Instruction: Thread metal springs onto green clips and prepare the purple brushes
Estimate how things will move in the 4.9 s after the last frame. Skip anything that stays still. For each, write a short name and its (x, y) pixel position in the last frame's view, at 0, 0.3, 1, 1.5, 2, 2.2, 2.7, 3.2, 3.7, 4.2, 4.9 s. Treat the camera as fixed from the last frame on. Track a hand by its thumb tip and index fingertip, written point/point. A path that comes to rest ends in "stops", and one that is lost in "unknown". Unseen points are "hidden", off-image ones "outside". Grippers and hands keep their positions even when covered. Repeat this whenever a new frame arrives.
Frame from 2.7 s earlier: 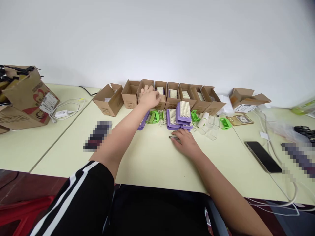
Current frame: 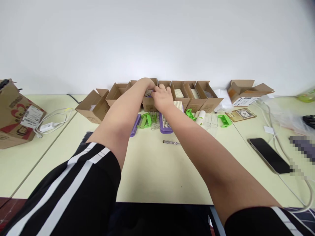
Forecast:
purple brush with cream bristles: hidden hidden (142, 73) (167, 154) (162, 145) (160, 148) (161, 151) (162, 153) (156, 146) (157, 145) (159, 148)
green plastic end cap: hidden hidden (150, 63) (187, 179) (169, 151) (163, 155) (166, 166) (168, 168) (176, 150) (188, 143) (179, 150)
clear plastic cover: hidden hidden (133, 77) (153, 179) hidden hidden hidden hidden hidden hidden hidden
right hand: (156, 95)/(153, 97) (157, 97)/(154, 98) (156, 93)/(156, 95) (180, 145)/(178, 134) (173, 150)/(173, 134) (171, 158)/(167, 140) (174, 161)/(171, 143) (175, 161)/(175, 145) (179, 152)/(181, 136) (188, 143)/(191, 138) (178, 147)/(174, 139)

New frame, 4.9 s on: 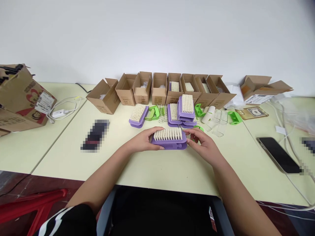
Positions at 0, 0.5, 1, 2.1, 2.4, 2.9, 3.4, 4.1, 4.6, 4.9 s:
purple brush with cream bristles: (169, 138) (169, 137) (169, 134) (168, 135) (172, 141) (159, 119) (155, 119) (153, 124) (150, 123) (145, 119)
metal coil spring: hidden hidden hidden hidden (214, 94) (244, 144) (212, 147) (212, 149) stops
flat green clip: hidden hidden hidden hidden (204, 113) (229, 143) (218, 136) stops
clear plastic cover: hidden hidden hidden hidden hidden (154, 140) (152, 140) (165, 144) (167, 137) (167, 138)
left hand: (164, 150)/(167, 131) (163, 148)/(166, 129) (164, 146)/(165, 128) (165, 147)/(165, 128) (166, 153)/(168, 132) (152, 125)/(158, 122) (148, 123)/(155, 120) (160, 135)/(157, 125) (158, 130)/(154, 121) (152, 127)/(147, 115)
right hand: (187, 139)/(183, 132) (192, 137)/(191, 134) (239, 128)/(242, 128) (196, 101)/(201, 104) (219, 86)/(222, 91) (252, 144)/(258, 143) (206, 159)/(208, 153) (163, 152)/(170, 128) (160, 144)/(164, 137) (161, 143)/(167, 138)

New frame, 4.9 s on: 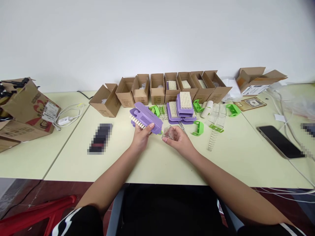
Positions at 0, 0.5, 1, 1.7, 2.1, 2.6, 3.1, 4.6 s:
purple brush with cream bristles: (146, 118) (145, 117) (146, 117) (146, 117) (147, 119) (157, 124) (169, 123) (174, 159)
clear plastic cover: (168, 134) (166, 134) (168, 135) (170, 133) hidden hidden hidden (167, 127)
cream-white roller: hidden hidden hidden hidden (162, 130) (170, 142) (168, 139) (178, 137)
left hand: (154, 124)/(147, 114) (150, 122)/(146, 114) (149, 121)/(147, 115) (149, 120)/(147, 116) (150, 122)/(149, 116) (157, 129)/(160, 122) (167, 132)/(163, 125) (170, 138)/(169, 138)
right hand: (163, 139)/(169, 134) (162, 142)/(166, 127) (164, 141)/(169, 127) (170, 135)/(174, 144) (168, 139)/(166, 128) (167, 144)/(165, 134) (177, 133)/(175, 128) (173, 140)/(171, 134)

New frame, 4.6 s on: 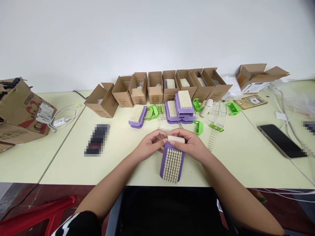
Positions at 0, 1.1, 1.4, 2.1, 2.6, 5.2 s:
purple brush with cream bristles: (172, 163) (174, 163) (176, 164) (143, 132) (121, 116) (123, 117)
metal coil spring: (213, 140) (213, 140) (213, 140) (213, 140) (213, 140) (220, 144)
cream-white roller: (176, 139) (172, 139) (172, 138) (186, 129) (181, 132) (205, 115)
left hand: (168, 141)/(167, 140) (168, 145)/(164, 140) (169, 146)/(164, 140) (137, 117)/(137, 116) (118, 104)/(117, 107) unknown
right hand: (172, 142)/(169, 136) (169, 138)/(168, 139) (169, 137)/(169, 137) (188, 125)/(187, 120) (180, 129)/(179, 124) (226, 133)/(224, 133)

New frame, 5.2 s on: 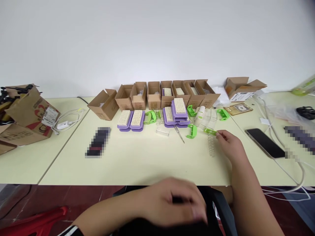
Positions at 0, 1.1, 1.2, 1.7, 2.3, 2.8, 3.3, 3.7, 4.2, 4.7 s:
metal coil spring: (212, 146) (156, 148) (156, 148) (157, 147) (160, 147) (157, 147) (160, 143) (165, 141) stops
flat green clip: (211, 132) (157, 130) (157, 130) (158, 130) (158, 130) (161, 131) (161, 129) stops
small metal screwdriver: (179, 134) (177, 130) (177, 130) (176, 132) (177, 133) (180, 135) (173, 137) stops
right hand: (217, 135)/(215, 136) (177, 134)/(174, 132) (178, 135)/(175, 135) (177, 135)/(173, 128) (174, 133)/(171, 131) (178, 135)/(177, 133) (172, 138)/(169, 135) (172, 136)/(169, 133) stops

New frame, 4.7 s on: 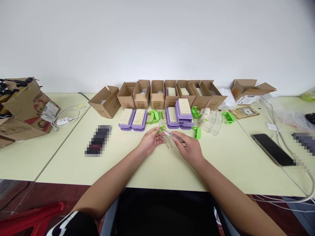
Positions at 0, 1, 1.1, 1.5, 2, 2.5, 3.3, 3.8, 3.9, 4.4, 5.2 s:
metal coil spring: (167, 140) (168, 141) (168, 140) (169, 140) (166, 142) (173, 144) (168, 151) (156, 152) (156, 151) (156, 151) (157, 147)
flat green clip: (162, 128) (162, 129) (162, 129) (162, 129) (163, 129) (165, 130) (168, 132) (162, 131) (162, 130) (162, 129) (152, 128)
small metal screwdriver: (175, 137) (174, 139) (175, 139) (175, 139) (171, 140) (180, 137) (184, 134) (175, 141) (176, 142) (191, 141) (167, 151)
left hand: (160, 128)/(162, 128) (160, 128)/(163, 129) (160, 128)/(163, 129) (160, 128)/(163, 129) (161, 129)/(164, 128) (162, 130)/(165, 129) (166, 132)/(169, 131) (162, 129)/(162, 130) (162, 129)/(161, 130) (161, 128)/(160, 131) (150, 124)/(149, 133)
right hand: (174, 139)/(171, 134) (172, 141)/(170, 136) (173, 141)/(170, 136) (173, 141)/(170, 136) (171, 145)/(168, 140) (179, 138)/(176, 136) (183, 134)/(179, 134) (173, 144)/(170, 141) (175, 143)/(171, 140) (190, 134)/(187, 140) (162, 153)/(164, 153)

